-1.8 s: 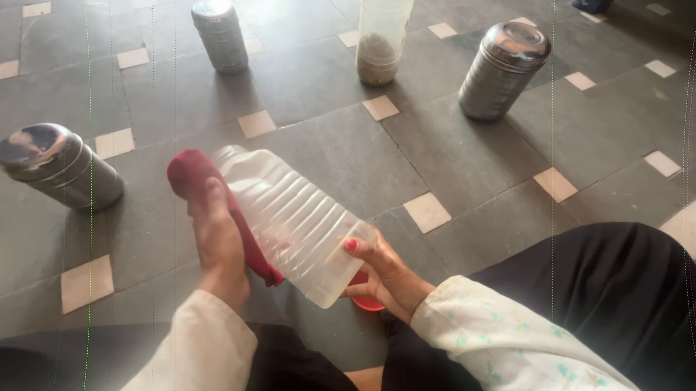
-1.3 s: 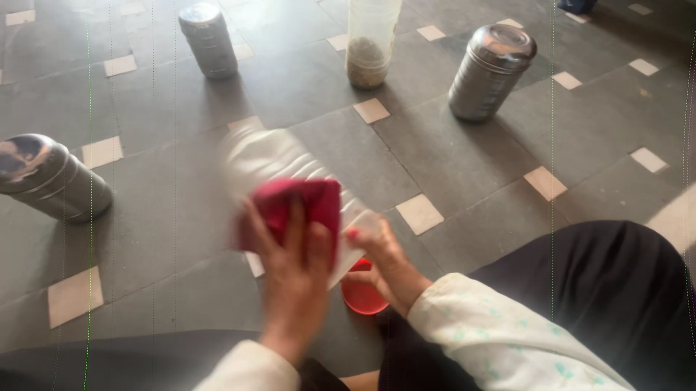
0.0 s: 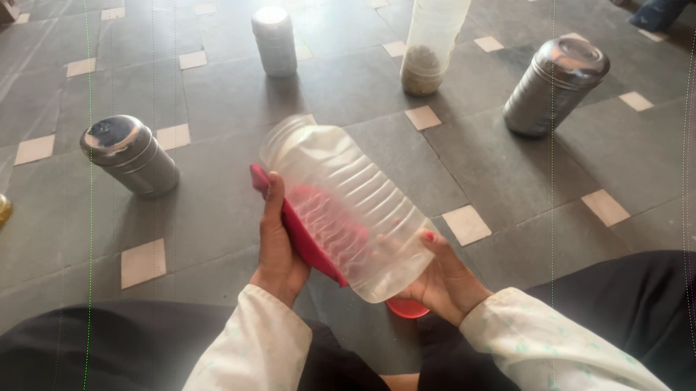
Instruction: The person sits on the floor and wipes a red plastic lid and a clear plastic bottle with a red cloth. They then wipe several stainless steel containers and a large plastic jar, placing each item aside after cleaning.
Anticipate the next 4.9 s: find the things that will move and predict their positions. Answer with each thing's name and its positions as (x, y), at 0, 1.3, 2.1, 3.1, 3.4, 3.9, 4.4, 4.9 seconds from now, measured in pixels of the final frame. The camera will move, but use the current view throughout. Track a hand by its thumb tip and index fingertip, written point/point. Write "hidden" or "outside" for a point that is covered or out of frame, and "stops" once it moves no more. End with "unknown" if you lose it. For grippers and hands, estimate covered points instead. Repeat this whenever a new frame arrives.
clear ribbed plastic jar: (346, 209) (450, 204) (426, 190) (423, 216) (416, 217) (402, 226) (413, 232) (402, 232)
red cloth: (304, 230) (388, 260) (384, 280) (389, 173) (402, 223) (385, 195) (408, 160) (331, 163)
left hand: (270, 173)/(309, 166) (405, 255)/(389, 230) (386, 221)/(362, 225) (394, 206)/(402, 175) (416, 223)/(408, 192) (429, 175)/(378, 137) (439, 198)/(434, 162) (427, 183)/(390, 178)
right hand: (428, 229)/(386, 213) (488, 185)/(452, 179) (423, 198)/(453, 184) (429, 209)/(418, 183) (413, 212)/(426, 193) (377, 241)/(445, 204) (386, 238)/(449, 194) (374, 265)/(427, 181)

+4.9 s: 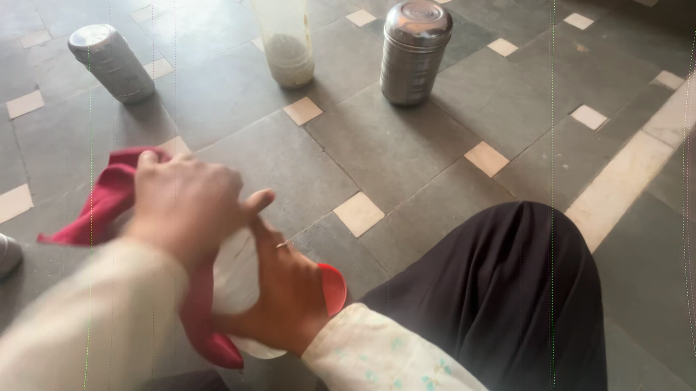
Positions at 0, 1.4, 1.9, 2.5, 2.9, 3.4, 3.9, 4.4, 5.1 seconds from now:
clear ribbed plastic jar: (234, 272) (182, 244) (171, 256) (212, 255) (209, 266) (255, 221) (270, 226) (276, 212) (296, 190)
red cloth: (125, 212) (236, 269) (203, 257) outside (130, 302) (189, 259) (233, 277) (282, 329) (253, 324)
left hand: (265, 200)/(227, 204) (165, 248)/(121, 235) (13, 252)/(52, 266) (107, 276)/(97, 249) (149, 340)/(149, 302) (201, 293)/(211, 278) (243, 312)/(256, 291) (277, 287)/(290, 275) (317, 246)/(323, 233)
right hand: (205, 322)/(253, 201) (229, 287)/(260, 214) (208, 311)/(261, 207) (227, 311)/(255, 206) (241, 306)/(226, 227) (273, 270)/(311, 195) (317, 205)/(285, 207) (296, 210)/(271, 220) (315, 199)/(347, 203)

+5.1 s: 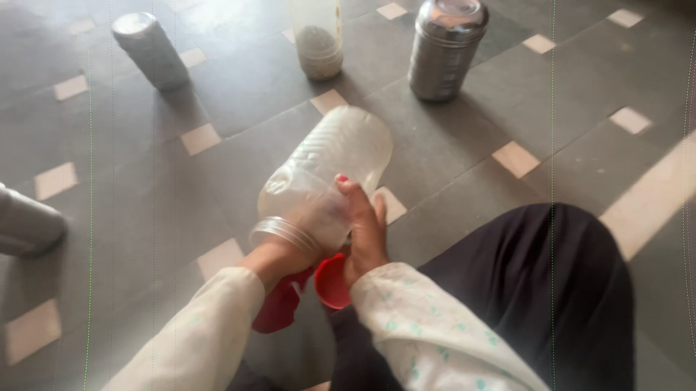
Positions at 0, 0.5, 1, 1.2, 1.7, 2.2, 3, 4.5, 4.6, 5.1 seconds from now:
clear ribbed plastic jar: (326, 177) (391, 176) (374, 193) (373, 197) (347, 191) (354, 189) (339, 192) (346, 188) (344, 190) (337, 194)
red cloth: (281, 302) (207, 270) (141, 301) stops
red plastic lid: (336, 281) (336, 281) (332, 277) (272, 272) (235, 278) (229, 279) (237, 278) (256, 273) (249, 272) (254, 268)
left hand: (344, 232)/(350, 220) (203, 269)/(209, 249) (362, 290)/(329, 238) (311, 277)/(276, 245) (224, 240)/(246, 255) (208, 246)/(240, 257) (217, 246)/(242, 256) (253, 242)/(273, 233) (249, 241)/(263, 232) (266, 248)/(260, 234)
right hand: (346, 186)/(374, 193) (404, 165)/(416, 196) (394, 180)/(391, 194) (376, 193)/(391, 200) (338, 208)/(390, 205) (340, 208)/(393, 193) (322, 215)/(379, 185) (321, 215)/(399, 197) (320, 218)/(396, 197) (314, 221)/(387, 199)

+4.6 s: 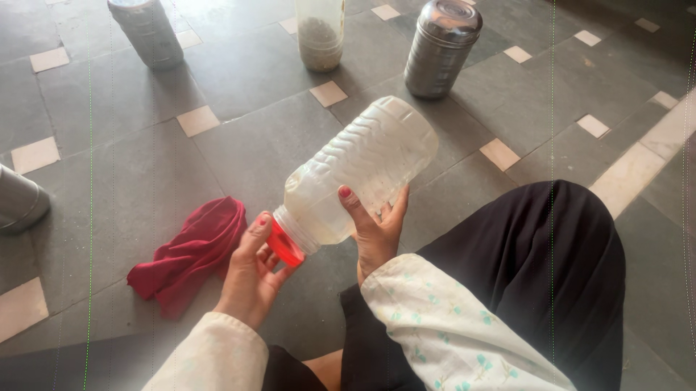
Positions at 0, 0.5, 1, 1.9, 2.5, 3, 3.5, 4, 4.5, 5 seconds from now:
clear ribbed plastic jar: (360, 172) (354, 175) (353, 184) (318, 197) (303, 166) (309, 175) (308, 173) (308, 175) (309, 179) (293, 166)
red plastic lid: (283, 241) (286, 238) (286, 236) (240, 234) (188, 202) (202, 208) (200, 203) (202, 204) (202, 193) (193, 210)
left hand: (266, 218)/(273, 212) (284, 225)/(268, 214) (304, 234)/(267, 208) (254, 216)/(229, 203) (194, 183)/(194, 165) (206, 181)/(201, 178) (200, 174)/(201, 172) (209, 178)/(201, 171) (231, 196)/(194, 150) (186, 172)/(196, 180)
right hand: (343, 195)/(404, 183) (338, 197)/(396, 184) (344, 200)/(392, 195) (374, 182)/(403, 190) (377, 111)/(350, 122) (378, 135)/(363, 137) (376, 136)/(361, 139) (374, 136)/(367, 141) (373, 134)/(359, 146) (370, 135)/(363, 129)

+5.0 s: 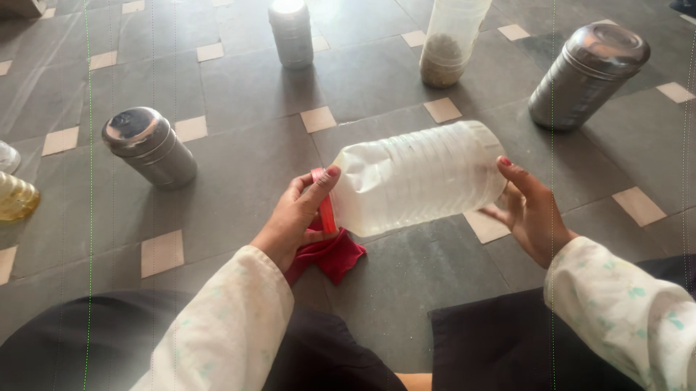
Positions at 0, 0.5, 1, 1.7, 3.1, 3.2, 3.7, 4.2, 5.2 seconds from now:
clear ribbed plastic jar: (415, 178) (421, 179) (428, 190) (420, 191) (412, 197) (409, 198) (417, 198) (402, 190) (399, 197)
red plastic lid: (323, 202) (319, 203) (330, 198) (325, 207) (314, 216) (312, 215) (321, 219) (309, 214) hidden
left hand: (331, 169)/(325, 176) (321, 165)/(328, 178) (353, 180)/(331, 161) (328, 174)/(326, 183) (316, 172)/(330, 201) (317, 171)/(326, 191) (318, 172)/(331, 201) (310, 167)/(322, 196) (307, 167)/(315, 183)
right hand: (504, 160)/(486, 152) (506, 160)/(488, 142) (522, 145)/(473, 156) (515, 149)/(463, 157) (487, 168)/(455, 171) (481, 171)/(461, 178) (486, 167)/(457, 173) (490, 160)/(461, 158) (470, 177)/(453, 176)

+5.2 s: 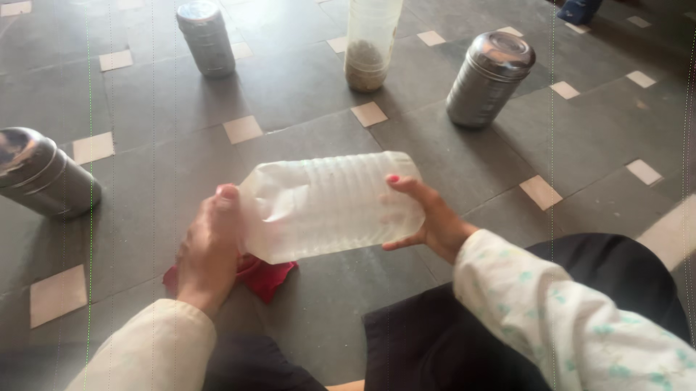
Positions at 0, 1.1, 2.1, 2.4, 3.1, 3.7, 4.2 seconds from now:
clear ribbed plastic jar: (329, 205) (317, 213) hidden hidden hidden hidden hidden
red cloth: (252, 276) (252, 276) (252, 276) (252, 276) (252, 276) (252, 276) (236, 240)
left hand: (222, 183)/(240, 198) (196, 194)/(166, 172) unknown
right hand: (393, 181)/(383, 179) (378, 188)/(355, 190) outside outside outside (153, 159)/(173, 127) (275, 263)/(268, 248)

